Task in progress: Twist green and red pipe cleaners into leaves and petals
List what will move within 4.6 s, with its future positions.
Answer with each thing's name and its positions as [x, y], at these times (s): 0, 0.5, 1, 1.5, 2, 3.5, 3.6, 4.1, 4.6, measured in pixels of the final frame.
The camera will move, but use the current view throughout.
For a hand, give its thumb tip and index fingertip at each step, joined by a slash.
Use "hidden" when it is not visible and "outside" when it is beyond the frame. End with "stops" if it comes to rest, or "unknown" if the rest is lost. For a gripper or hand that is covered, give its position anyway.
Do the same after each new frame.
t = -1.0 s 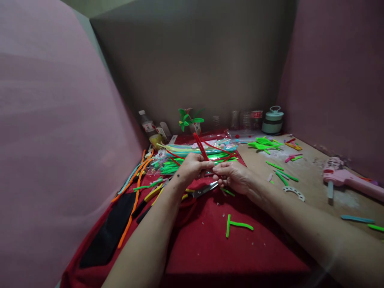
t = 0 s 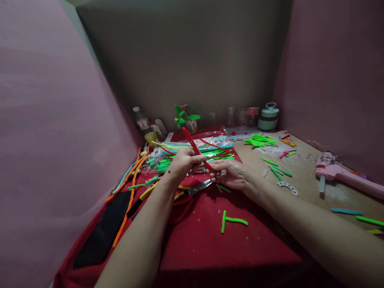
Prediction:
red pipe cleaner: [197, 150] [196, 149] [201, 150] [203, 153] [208, 151] [212, 155] [208, 154] [206, 155] [211, 153]
left hand: [208, 157]/[199, 166] [208, 157]/[202, 164] [210, 157]/[205, 162] [211, 158]/[205, 163] [212, 159]/[207, 163] [209, 164]/[206, 170] [206, 166]/[205, 172] [208, 157]/[206, 158] [212, 157]/[212, 158]
right hand: [209, 168]/[209, 166] [208, 170]/[209, 167] [209, 166]/[211, 167] [208, 169]/[211, 168] [210, 166]/[213, 164] [211, 168]/[214, 171] [212, 167]/[211, 170] [213, 160]/[216, 162] [214, 163]/[216, 162]

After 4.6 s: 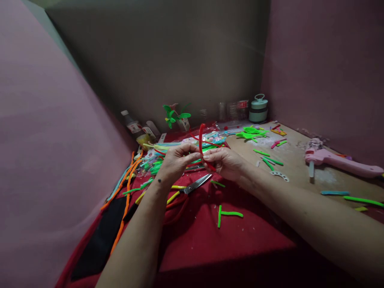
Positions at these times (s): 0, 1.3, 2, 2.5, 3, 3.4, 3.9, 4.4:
red pipe cleaner: [201, 150] [203, 154] [203, 165] [205, 169] [205, 165] [204, 169] [207, 172] [205, 167]
left hand: [202, 154]/[203, 156] [201, 156]/[202, 160] [202, 159]/[198, 164] [204, 157]/[199, 161] stops
right hand: [205, 160]/[207, 158] [204, 159]/[208, 163] [203, 163]/[207, 165] [202, 164]/[206, 166] [202, 162]/[205, 167] [198, 160]/[201, 165] [203, 171]/[203, 169] [202, 169]/[203, 168]

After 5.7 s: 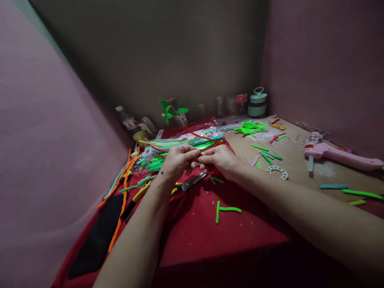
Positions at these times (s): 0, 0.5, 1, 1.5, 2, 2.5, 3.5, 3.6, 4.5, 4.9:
left hand: [201, 151]/[197, 157] [202, 152]/[200, 158] [198, 148]/[197, 148] [198, 148]/[192, 152] [198, 149]/[194, 154] [199, 152]/[196, 154] [201, 154]/[197, 158] [200, 154]/[196, 157] [194, 147]/[193, 151] [200, 151]/[197, 157]

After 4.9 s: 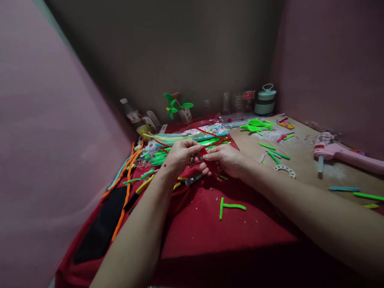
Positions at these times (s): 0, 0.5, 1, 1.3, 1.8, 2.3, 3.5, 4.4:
red pipe cleaner: [207, 158] [213, 150] [217, 147] [216, 145] [211, 142] [208, 144] [209, 140] [213, 144]
left hand: [205, 147]/[202, 152] [204, 145]/[203, 139] [211, 156]/[216, 158] [214, 150]/[212, 154] [208, 151]/[207, 154] [204, 152]/[205, 156] [209, 149]/[206, 133] [214, 157]/[213, 152]
right hand: [203, 159]/[199, 160] [209, 148]/[206, 147] [211, 145]/[213, 144] [212, 146]/[211, 144] [211, 148]/[213, 147] [209, 149]/[209, 149] [211, 148]/[210, 145] [211, 143]/[215, 145]

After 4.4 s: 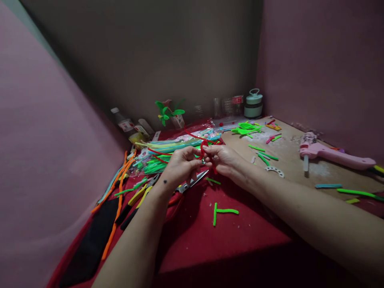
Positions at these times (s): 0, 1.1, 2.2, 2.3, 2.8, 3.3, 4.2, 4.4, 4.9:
red pipe cleaner: [204, 150] [208, 156] [193, 146] [193, 145] [194, 146] [194, 146] [203, 147] [206, 152] [208, 152]
left hand: [206, 163]/[204, 158] [211, 160]/[205, 160] [197, 153]/[192, 154] [196, 153]/[193, 154] [196, 155]/[195, 154] [194, 155]/[193, 155] [203, 155]/[203, 151] [202, 154]/[205, 152] [198, 160]/[201, 163]
right hand: [203, 149]/[206, 150] [203, 144]/[205, 148] [197, 151]/[202, 153] [200, 147]/[205, 147] [201, 145]/[205, 148] [199, 151]/[202, 154] [206, 140]/[204, 143] [205, 144]/[205, 145] [205, 145]/[205, 144]

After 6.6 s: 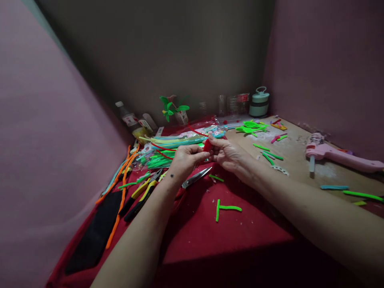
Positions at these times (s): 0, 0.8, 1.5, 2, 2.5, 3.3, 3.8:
red pipe cleaner: [208, 146] [197, 148] [196, 152] [195, 148] [196, 148] [198, 150] [209, 146]
right hand: [207, 140]/[209, 143] [197, 153]/[200, 160] [196, 157]/[198, 162] [197, 153]/[201, 159] [197, 153]/[201, 160] [198, 154]/[204, 159] [206, 147]/[209, 150]

